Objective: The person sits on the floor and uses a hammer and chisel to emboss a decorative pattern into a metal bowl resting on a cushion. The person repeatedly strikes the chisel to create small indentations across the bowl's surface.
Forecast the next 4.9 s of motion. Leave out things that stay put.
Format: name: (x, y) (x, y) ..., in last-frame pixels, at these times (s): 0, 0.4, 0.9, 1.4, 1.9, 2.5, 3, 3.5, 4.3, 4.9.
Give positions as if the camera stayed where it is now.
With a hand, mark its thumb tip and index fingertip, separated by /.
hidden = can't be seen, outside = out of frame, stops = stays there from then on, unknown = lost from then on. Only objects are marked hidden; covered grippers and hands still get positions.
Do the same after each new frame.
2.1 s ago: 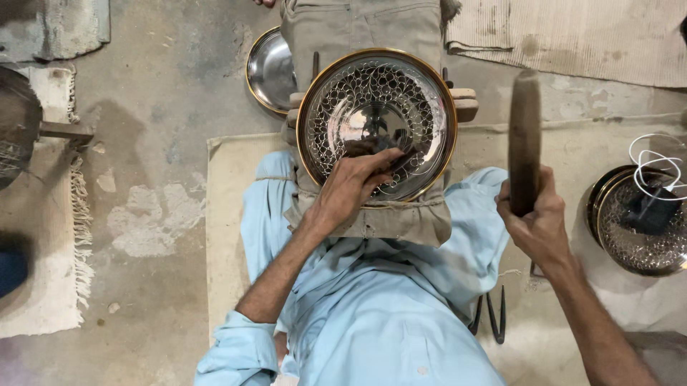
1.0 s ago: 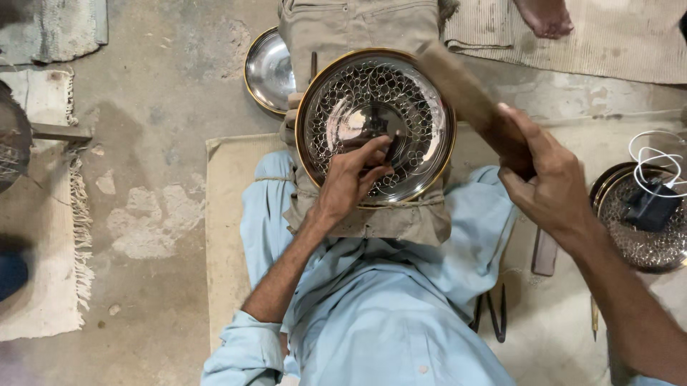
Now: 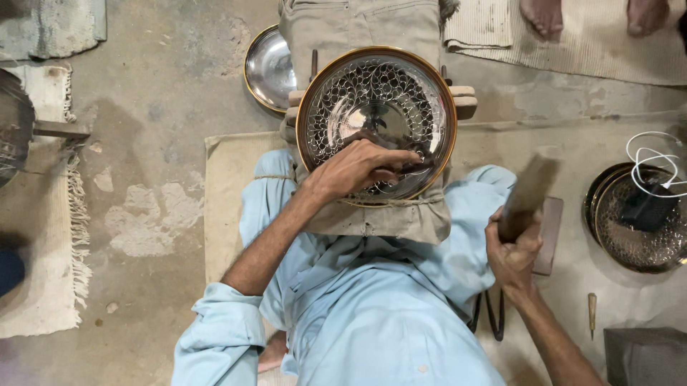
long wooden mallet stick: (526, 202) (484, 196) (472, 204) (477, 184) (488, 165) (497, 133) (482, 158) (485, 130) (450, 106) (463, 100)
small dark metal chisel: (413, 167) (421, 173) (423, 184) (416, 165) (401, 154) (391, 149) (373, 143) (367, 147) (365, 140) (377, 138)
left hand: (397, 180)/(420, 156) (394, 180)/(424, 165) (391, 170)/(430, 170) (385, 171)/(415, 154) (382, 172)/(398, 142) (379, 169)/(385, 137) (375, 162)/(371, 131) (376, 161)/(363, 133) (376, 160)/(362, 130) (379, 159)/(374, 127)
right hand: (492, 223)/(505, 196) (487, 229)/(506, 193) (476, 228)/(493, 203) (488, 210)/(499, 180) (500, 187)/(502, 150) (501, 172)/(505, 125) (508, 184)/(489, 133) (502, 142)/(473, 98) (486, 124)/(452, 81) (501, 138)/(491, 87)

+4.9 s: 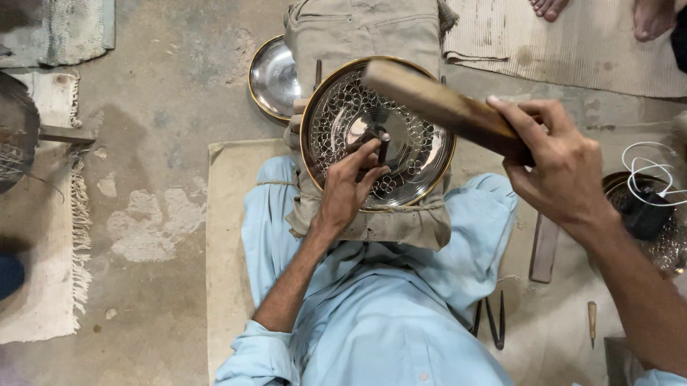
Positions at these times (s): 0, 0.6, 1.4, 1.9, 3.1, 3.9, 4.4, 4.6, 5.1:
long wooden mallet stick: (467, 116) (471, 164) (475, 203) (513, 215) (498, 158) (486, 157) (484, 159) (486, 166) (492, 143)
small dark metal chisel: (382, 150) (404, 159) (419, 166) (424, 181) (400, 161) (396, 154) (393, 153) (391, 155) (375, 146)
left hand: (384, 170)/(380, 140) (392, 177)/(404, 144) (400, 185)/(427, 159) (400, 183)/(432, 171) (389, 176)/(400, 145) (384, 172)/(390, 141) (383, 176)/(387, 143) (384, 178)/(389, 147) (384, 164)/(373, 137)
right hand: (503, 152)/(494, 104) (503, 189)/(503, 145) (485, 238)/(497, 209) (470, 236)/(492, 217) (494, 200)/(521, 161) (511, 186)/(504, 138) (511, 182)/(495, 136) (511, 194)/(493, 142) (503, 151)/(474, 124)

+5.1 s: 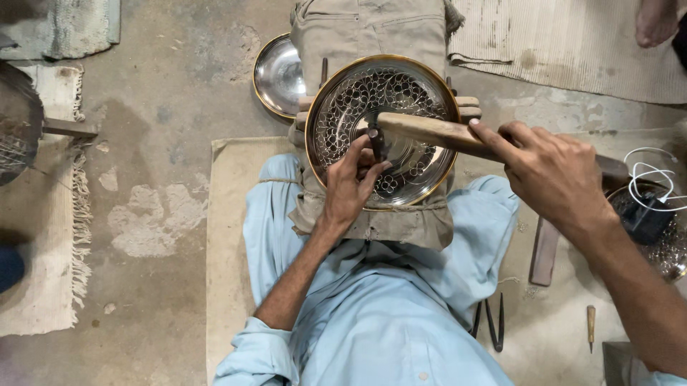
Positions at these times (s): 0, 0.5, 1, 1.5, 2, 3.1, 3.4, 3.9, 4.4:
long wooden mallet stick: (494, 145) (455, 111) (481, 135) (485, 161) (485, 188) (515, 221) (488, 223) (483, 207) (489, 181)
small dark metal chisel: (377, 146) (376, 147) (402, 150) (414, 160) (422, 174) (433, 179) (432, 188) (425, 173) (416, 162)
left hand: (386, 165)/(375, 137) (387, 163)/(376, 136) (393, 167)/(399, 136) (400, 175)/(413, 148) (407, 182)/(429, 162) (405, 177)/(434, 168) (399, 175)/(440, 176) (403, 177)/(430, 164) (393, 172)/(418, 151)
right hand: (505, 153)/(476, 125) (498, 138)/(467, 92) (505, 172)/(502, 122) (495, 206)/(517, 162) (488, 216)/(499, 201) (471, 226)/(486, 220) (469, 227)/(482, 222) (478, 224)/(494, 208) (491, 206)/(501, 189)

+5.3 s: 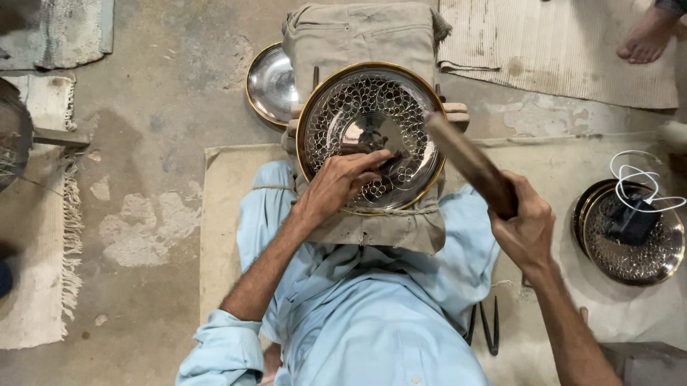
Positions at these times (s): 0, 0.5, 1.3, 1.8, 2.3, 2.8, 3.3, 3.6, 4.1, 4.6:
long wooden mallet stick: (479, 172) (470, 163) (466, 120) (444, 107) (468, 106) (474, 117) (481, 138) (478, 155) (509, 208) (497, 158)
small dark metal chisel: (389, 164) (362, 151) (356, 155) (354, 154) (355, 155) (366, 149) (387, 146) (403, 156) (422, 182) (387, 147)
left hand: (377, 177)/(389, 148) (369, 164)/(363, 139) (367, 164)/(357, 147) (369, 163)/(355, 150) (370, 162)/(357, 153) (374, 161)/(363, 139) (385, 164)/(386, 136) (390, 170)/(402, 143) (390, 181)/(421, 171) (388, 170)/(385, 137)
right hand: (492, 200)/(494, 177) (485, 199)/(485, 153) (464, 118)/(423, 92) (470, 119)/(430, 73) (466, 110)/(417, 89) (489, 116)/(440, 96) (497, 146)/(472, 113) (506, 178)/(500, 135) (491, 209)/(506, 198) (497, 200)/(514, 160)

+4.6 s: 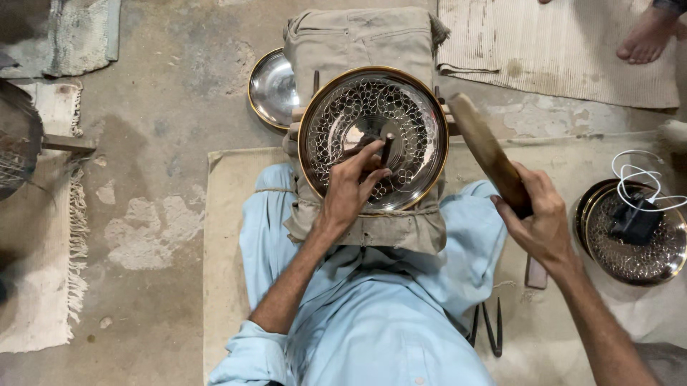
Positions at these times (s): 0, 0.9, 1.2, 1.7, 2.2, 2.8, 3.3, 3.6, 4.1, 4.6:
long wooden mallet stick: (495, 160) (478, 128) (458, 125) (486, 118) (425, 114) (443, 119) (438, 109) (479, 137) (482, 132) (487, 163)
small dark metal chisel: (386, 150) (366, 160) (357, 161) (356, 159) (355, 160) (358, 157) (368, 150) (379, 152) (390, 153) (414, 161)
left hand: (387, 172)/(384, 140) (375, 164)/(368, 150) (373, 166)/(358, 150) (370, 165)/(351, 147) (372, 166)/(353, 145) (373, 164)/(361, 153) (378, 167)/(365, 145) (382, 170)/(376, 143) (387, 171)/(387, 141) (398, 179)/(410, 151)
right hand: (496, 201)/(512, 162) (483, 127)/(446, 103) (468, 129)/(428, 104) (487, 118)/(447, 100) (445, 117)/(403, 88) (447, 124)/(412, 92) (475, 127)/(442, 90) (493, 144)/(465, 109) (506, 167)/(502, 121) (502, 195)/(517, 152)

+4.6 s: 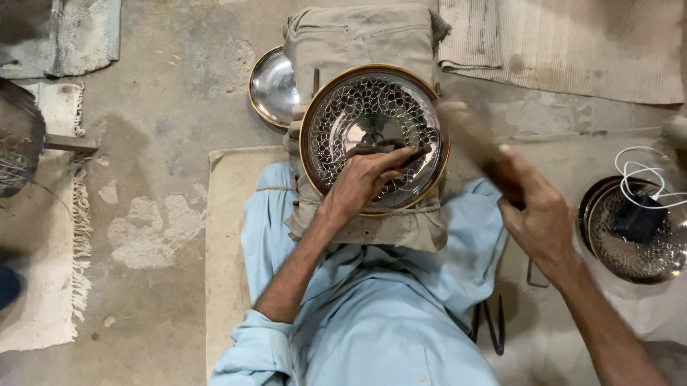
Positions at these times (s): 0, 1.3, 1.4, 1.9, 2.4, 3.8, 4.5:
long wooden mallet stick: (488, 159) (496, 148) (500, 145) (490, 127) (488, 124) (429, 113) (474, 118)
small dark metal chisel: (414, 157) (396, 154) (394, 149) (383, 154) (368, 156) (364, 155) (371, 151)
left hand: (398, 175)/(410, 147) (390, 171)/(393, 140) (390, 170)/(391, 138) (386, 169)/(382, 143) (380, 169)/(358, 141) (380, 166)/(368, 151) (385, 163)/(370, 141)
right hand: (504, 191)/(519, 147) (512, 171)/(513, 126) (516, 163)/(502, 127) (501, 135)/(466, 109) (487, 130)/(442, 107) (454, 122)/(421, 94) (487, 125)/(444, 95)

